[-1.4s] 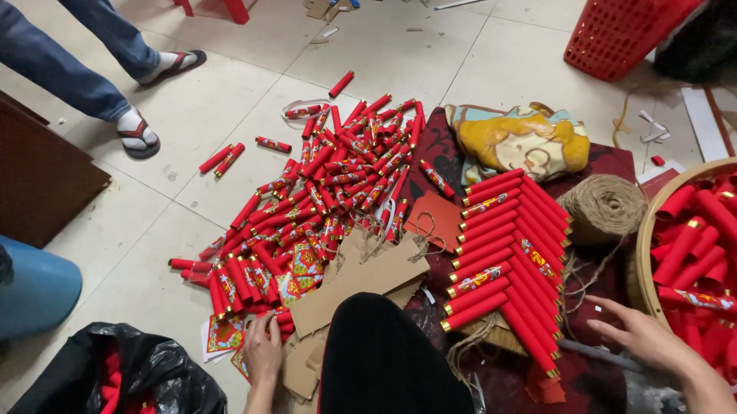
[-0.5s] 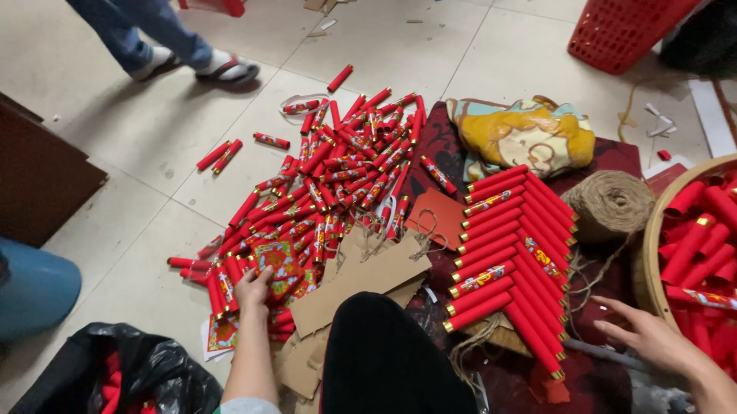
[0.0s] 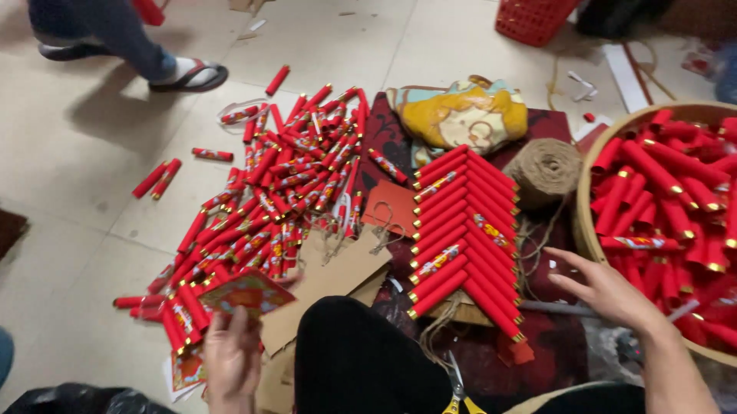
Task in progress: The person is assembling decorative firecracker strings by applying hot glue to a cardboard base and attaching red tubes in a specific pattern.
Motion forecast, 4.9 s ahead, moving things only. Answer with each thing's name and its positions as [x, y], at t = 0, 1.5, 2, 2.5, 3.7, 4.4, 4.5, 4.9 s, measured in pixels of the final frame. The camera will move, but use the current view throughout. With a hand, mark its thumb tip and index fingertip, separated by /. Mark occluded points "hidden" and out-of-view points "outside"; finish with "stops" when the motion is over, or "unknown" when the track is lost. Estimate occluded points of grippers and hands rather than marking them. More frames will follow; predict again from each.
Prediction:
blue hot glue gun: hidden [700, 380] [700, 380] [700, 380] outside [652, 313] [611, 314] [532, 313]
stack of decorative square cards: [246, 294] [553, 258] stops
decorative square card with white back: hidden hidden hidden [546, 271] [475, 245] [474, 249] [468, 246] [507, 264]
left hand: [239, 312]/[240, 312] [400, 220]/[401, 211] [412, 221]/[412, 210] [527, 285]/[548, 262] [458, 253]/[457, 237] [460, 263]/[462, 246] [453, 258]/[455, 265] [488, 286]/[496, 278]
right hand: [556, 281]/[550, 256] [562, 263]/[566, 250] [581, 255]/[589, 250] [558, 265]/[557, 269] outside [638, 338]/[632, 308] [597, 343]/[592, 315] [532, 337]/[538, 302]

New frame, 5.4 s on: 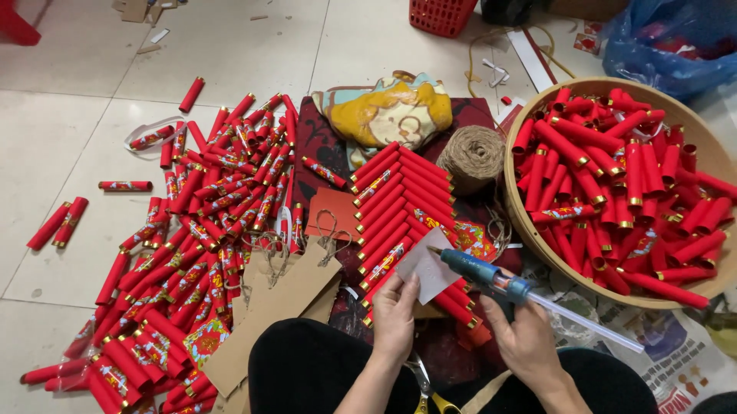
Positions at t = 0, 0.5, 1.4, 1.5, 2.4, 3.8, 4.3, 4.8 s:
blue hot glue gun: [484, 276] [482, 279] [491, 293] [494, 275] [494, 288] [586, 307] [581, 312] [581, 312]
decorative square card with white back: [430, 266] [430, 270] [419, 271] [420, 274] [419, 269] [429, 278] [448, 309] [445, 269]
left hand: [415, 280]/[424, 267] [405, 281]/[427, 266] [389, 279]/[412, 268] [390, 282]/[412, 270] [391, 278]/[411, 265] [395, 277]/[422, 270] [419, 291]/[451, 284] [407, 271]/[439, 274]
right hand: [487, 301]/[488, 287] [486, 305]/[483, 298] [499, 319]/[498, 296] [503, 306]/[503, 289] [506, 319]/[512, 309] [593, 327]/[604, 316] [495, 291]/[485, 267] [471, 238]/[468, 233]

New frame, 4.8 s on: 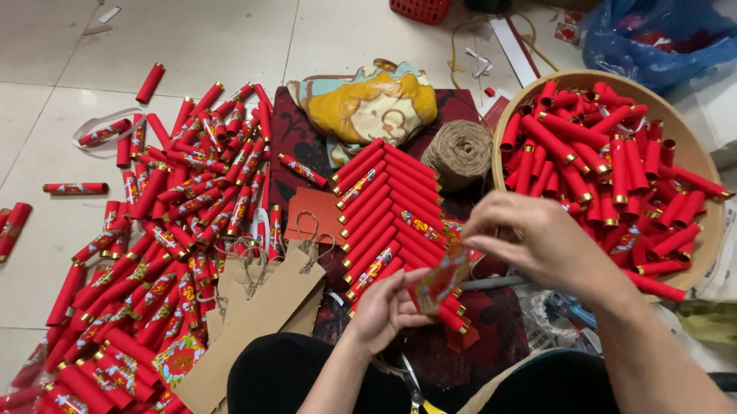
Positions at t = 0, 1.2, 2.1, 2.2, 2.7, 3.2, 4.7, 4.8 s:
decorative square card with white back: [443, 279] [384, 170] [377, 162] [377, 162] [374, 160] [370, 166] [391, 165] [391, 165]
left hand: [399, 274]/[432, 276] [388, 213]/[390, 197] [401, 227]/[382, 186] [402, 227]/[382, 184] [374, 216]/[357, 180] [376, 212]/[360, 186] [382, 216]/[366, 185] [383, 215]/[366, 185]
right hand: [471, 246]/[468, 240] [395, 150]/[398, 148] [381, 142]/[380, 140] [379, 143]/[379, 138] [373, 207]/[375, 163] [357, 179]/[365, 147] [378, 239]/[383, 199] [396, 240]/[395, 205]

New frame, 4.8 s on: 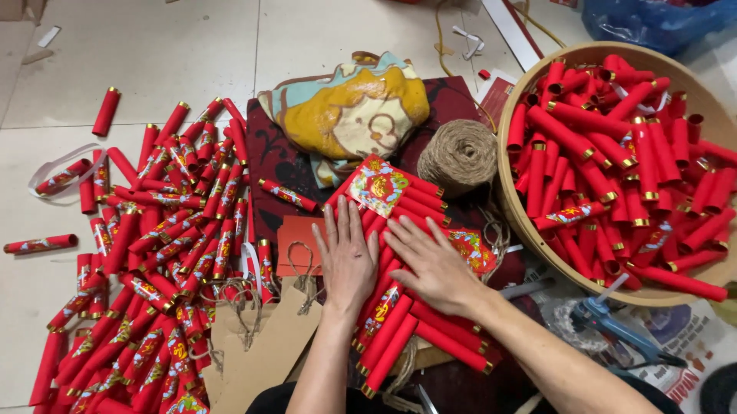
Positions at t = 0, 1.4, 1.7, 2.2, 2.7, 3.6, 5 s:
blue hot glue gun: [610, 324] [610, 324] [610, 324] [594, 309] [616, 302] [532, 343] [562, 348]
decorative square card with white back: hidden [489, 238] [470, 315] [435, 319] [445, 305] [478, 318] [467, 315]
left hand: [377, 235]/[353, 205] [388, 294]/[393, 264] [451, 324]/[470, 298] [426, 336]/[422, 306] [430, 329]/[436, 322] [459, 345]/[467, 327] [441, 343]/[459, 333]
right hand: [394, 268]/[388, 227] [518, 226]/[519, 218] [500, 299]/[490, 299] [598, 332]/[621, 333] [626, 341]/[623, 317] [551, 379]/[552, 361] [579, 382]/[578, 367]

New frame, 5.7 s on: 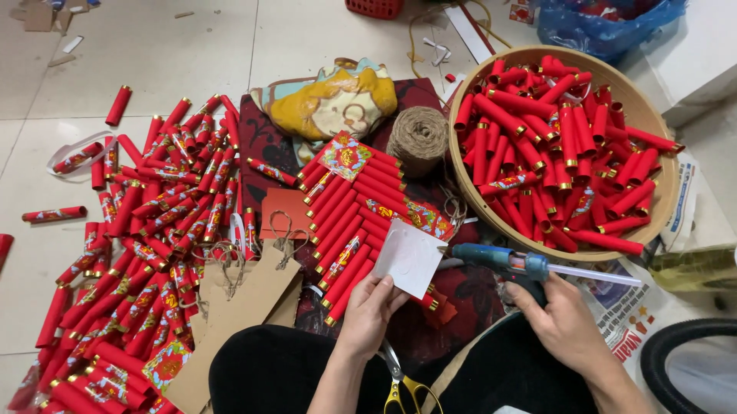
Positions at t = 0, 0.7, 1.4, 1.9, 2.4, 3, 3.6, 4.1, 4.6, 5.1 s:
blue hot glue gun: [502, 261] [459, 285] [565, 279] [624, 284] [537, 267] [536, 278] stops
decorative square card with white back: [410, 258] [409, 251] [432, 270] [396, 264] [396, 264] [397, 264] [426, 225] [383, 288] [356, 261] [358, 256]
left hand: [387, 276]/[400, 281] [386, 275]/[399, 262] [405, 286]/[423, 281] [374, 284]/[390, 279] [375, 292]/[379, 269] [384, 288]/[377, 257] [332, 311]/[306, 277] [324, 336]/[324, 321] [351, 320]/[352, 289] [384, 319]/[366, 264]
right hand: [514, 292]/[514, 274] [480, 312]/[481, 300] [571, 293]/[586, 283] [640, 305]/[641, 285] [551, 275]/[558, 264] [423, 259]/[420, 259] [443, 223]/[443, 223] [380, 272]/[387, 267] [355, 235]/[355, 230] [357, 231]/[360, 227]

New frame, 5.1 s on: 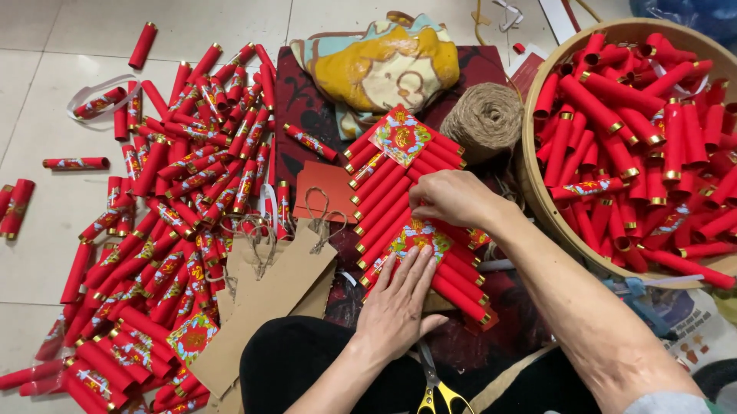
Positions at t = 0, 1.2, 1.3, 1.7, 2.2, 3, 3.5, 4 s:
decorative square card with white back: [400, 136] [400, 136] [400, 136] [400, 136] [400, 136] [400, 136] [403, 118] [400, 139]
decorative square card with white back: [419, 243] [404, 246] [404, 245] [404, 244] [423, 243] [423, 239] [435, 260] [415, 252]
left hand: [447, 318]/[433, 256] [355, 227]/[337, 199] [355, 226]/[336, 199] [352, 224]/[333, 197] [406, 258]/[406, 223] [374, 209]/[360, 197] [383, 226]/[374, 196] [379, 220]/[374, 208]
right hand: [421, 215]/[424, 211] [384, 265]/[401, 210] [379, 257]/[397, 205] [385, 245]/[403, 197] [415, 262]/[427, 211] [482, 198]/[478, 186] [496, 204]/[495, 179] [408, 269]/[419, 219]

